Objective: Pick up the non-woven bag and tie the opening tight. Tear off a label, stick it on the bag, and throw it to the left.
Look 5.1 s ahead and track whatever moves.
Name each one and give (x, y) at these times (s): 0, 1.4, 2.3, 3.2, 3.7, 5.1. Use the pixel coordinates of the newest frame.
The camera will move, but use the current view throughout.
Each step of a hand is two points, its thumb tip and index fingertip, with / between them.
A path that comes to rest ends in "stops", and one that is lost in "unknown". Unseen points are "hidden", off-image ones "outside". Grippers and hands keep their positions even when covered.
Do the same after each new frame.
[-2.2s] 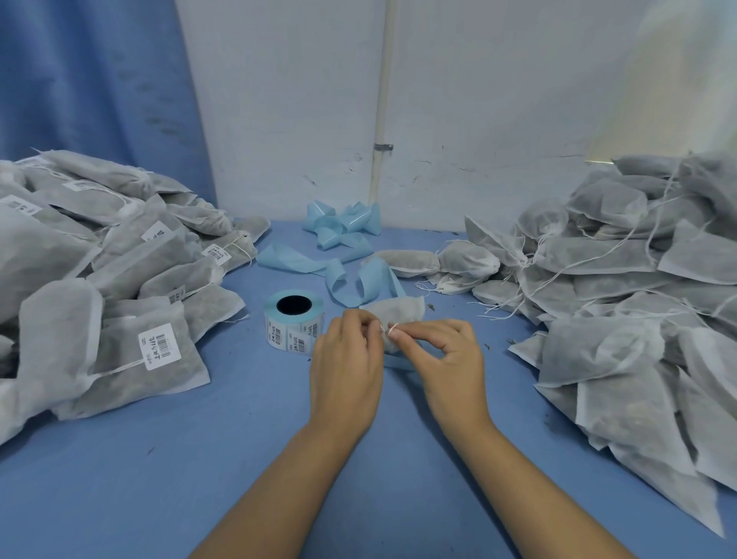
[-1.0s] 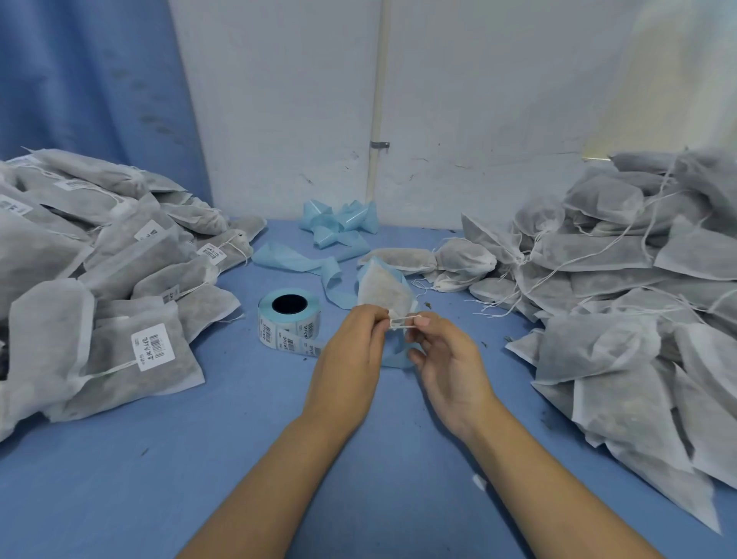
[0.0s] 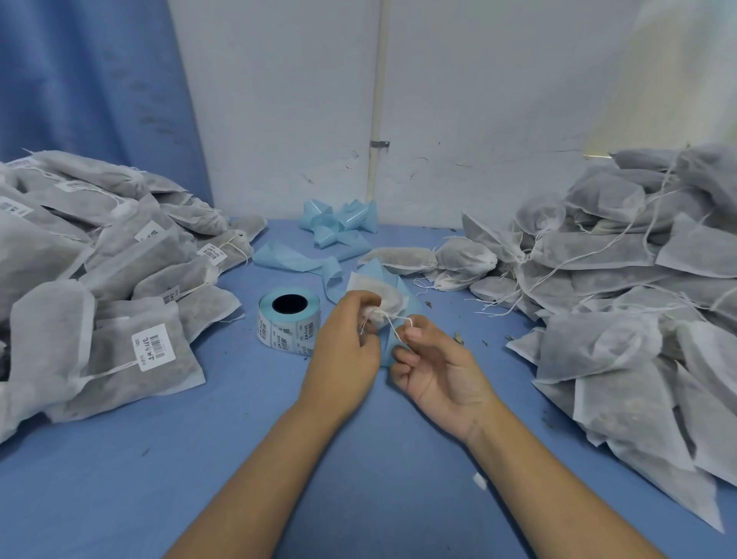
white non-woven drawstring bag: (378, 299) (380, 298) (352, 299) (362, 370) (369, 375) (372, 342)
roll of barcode labels with blue backing strip: (289, 319) (289, 319) (289, 319) (302, 319) stops
white barcode label: hidden hidden hidden (394, 331) hidden (410, 312)
left hand: (365, 330)/(382, 300) (368, 294)/(375, 277) (342, 282)/(343, 279) (350, 343)/(368, 345) (361, 348)/(393, 344) (365, 324)/(378, 298)
right hand: (400, 333)/(410, 323) (394, 311)/(397, 314) (370, 359)/(369, 333) (434, 327)/(429, 302) (401, 344)/(391, 313) (427, 321)/(425, 310)

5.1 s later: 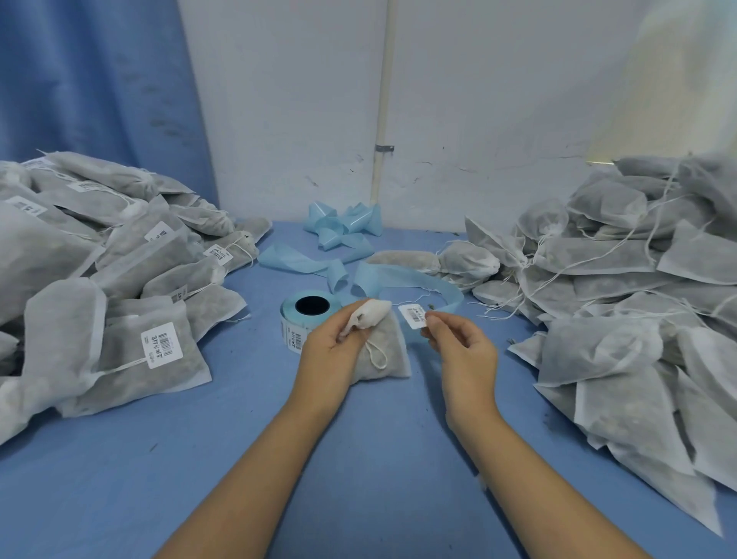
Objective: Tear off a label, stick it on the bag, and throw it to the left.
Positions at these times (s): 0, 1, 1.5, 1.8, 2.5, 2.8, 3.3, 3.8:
white non-woven drawstring bag: (375, 343) (368, 338) (366, 338) (361, 337) (380, 331) (393, 316) (394, 313) (178, 187)
white barcode label: (413, 315) (392, 345) (387, 343) (370, 359) (389, 344) (399, 332) (400, 329) hidden
left hand: (369, 325)/(382, 300) (367, 315)/(373, 308) (363, 313)/(369, 308) (362, 314)/(372, 309) (379, 313)/(384, 311) (387, 328)/(397, 327) (391, 327)/(395, 332) (320, 250)/(284, 238)
right hand: (430, 323)/(428, 312) (360, 351)/(398, 294) (393, 333)/(394, 304) (377, 346)/(375, 313) (380, 335)/(395, 321) (408, 316)/(399, 323) (416, 312)/(404, 323) (421, 316)/(400, 325)

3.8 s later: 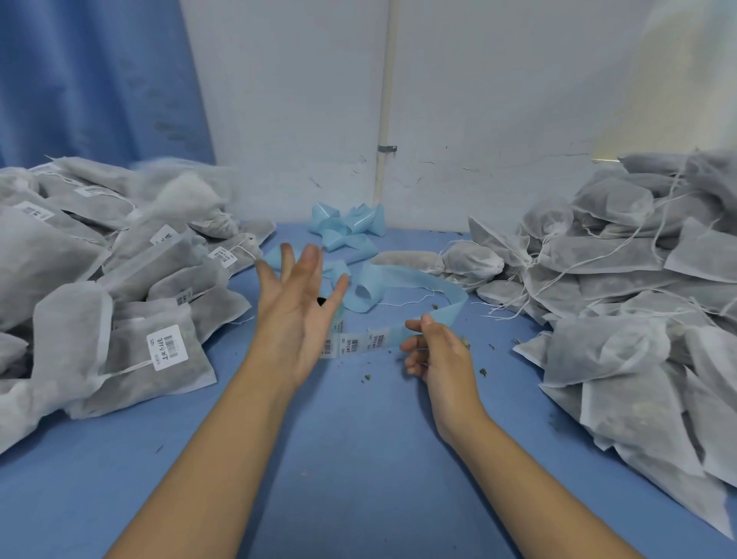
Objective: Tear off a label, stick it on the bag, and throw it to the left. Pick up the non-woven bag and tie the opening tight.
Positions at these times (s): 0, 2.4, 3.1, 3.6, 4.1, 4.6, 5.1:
white non-woven drawstring bag: (606, 349) (438, 302) (395, 295) (414, 292) (419, 302) (416, 305) (417, 309)
left hand: (322, 252)/(287, 240) (410, 300)/(409, 323) (399, 301)/(405, 303) (417, 317)/(427, 300) (417, 348)/(434, 318) (416, 351)/(429, 326) (409, 330)/(408, 335)
right hand: (425, 317)/(403, 326) (431, 312)/(440, 301) (415, 320)/(409, 334) (433, 327)/(417, 324) (432, 313)/(422, 315) (432, 317)/(426, 315) (439, 318)/(429, 325)

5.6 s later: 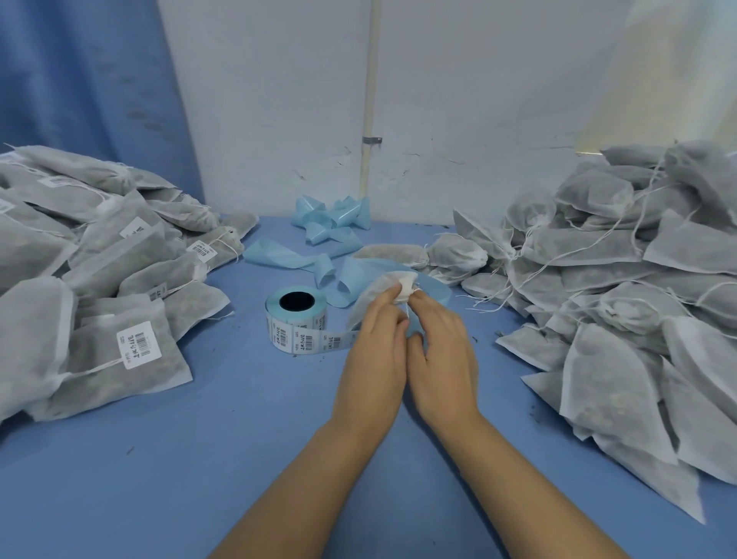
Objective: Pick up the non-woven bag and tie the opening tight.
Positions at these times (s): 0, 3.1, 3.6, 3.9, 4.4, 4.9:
white non-woven drawstring bag: (382, 295) (353, 304) (350, 305) (353, 304) (372, 300) (373, 292)
left hand: (402, 321)/(413, 323) (389, 310)/(396, 316) (387, 309)/(393, 316) (369, 329)/(382, 296) (351, 278)/(359, 275) (332, 278)/(341, 247)

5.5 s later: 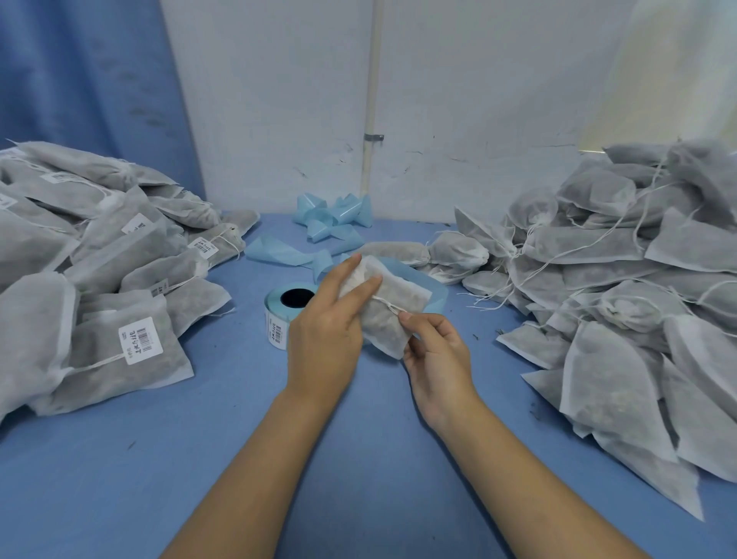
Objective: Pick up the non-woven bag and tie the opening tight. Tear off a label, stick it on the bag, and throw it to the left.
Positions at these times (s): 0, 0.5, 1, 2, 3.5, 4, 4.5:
white non-woven drawstring bag: (385, 303) (381, 298) (365, 292) (345, 362) (341, 357) (348, 334) (340, 329)
white barcode label: hidden hidden hidden hidden (398, 319) (385, 333) (361, 355)
left hand: (347, 305)/(375, 274) (382, 287)/(350, 248) (368, 287)/(362, 272) (338, 353)/(356, 338) (338, 342)/(348, 330) (349, 324)/(350, 299) (350, 313)/(349, 295)
right hand: (394, 317)/(408, 321) (392, 314)/(407, 318) (394, 334)/(395, 316) (400, 327)/(395, 291) (416, 319)/(413, 319) (394, 331)/(396, 300) (343, 347)/(360, 295)

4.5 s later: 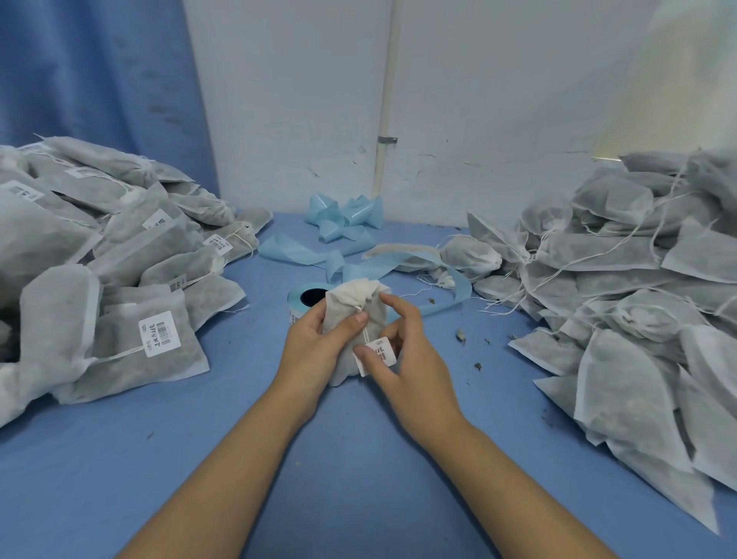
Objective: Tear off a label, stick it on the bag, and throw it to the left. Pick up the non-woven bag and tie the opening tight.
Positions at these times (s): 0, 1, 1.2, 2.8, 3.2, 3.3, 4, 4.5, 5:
white non-woven drawstring bag: (355, 328) (388, 302) (387, 302) hidden hidden hidden (82, 254) stops
white non-woven drawstring bag: (628, 399) (628, 399) (628, 399) (643, 396) (579, 327) (522, 297) (478, 293) (409, 305) (413, 303)
white barcode label: (375, 355) (392, 326) (394, 325) hidden hidden hidden hidden hidden hidden
left hand: (364, 313)/(364, 296) (386, 327)/(392, 322) (384, 318)/(391, 328) (649, 428)/(641, 359) (573, 351)/(580, 311) (517, 324)/(527, 286) (395, 317)/(403, 296) (404, 327)/(412, 342) (399, 337)/(416, 312)
right hand: (356, 347)/(376, 296) (404, 307)/(392, 322) (412, 303)/(394, 325) unknown

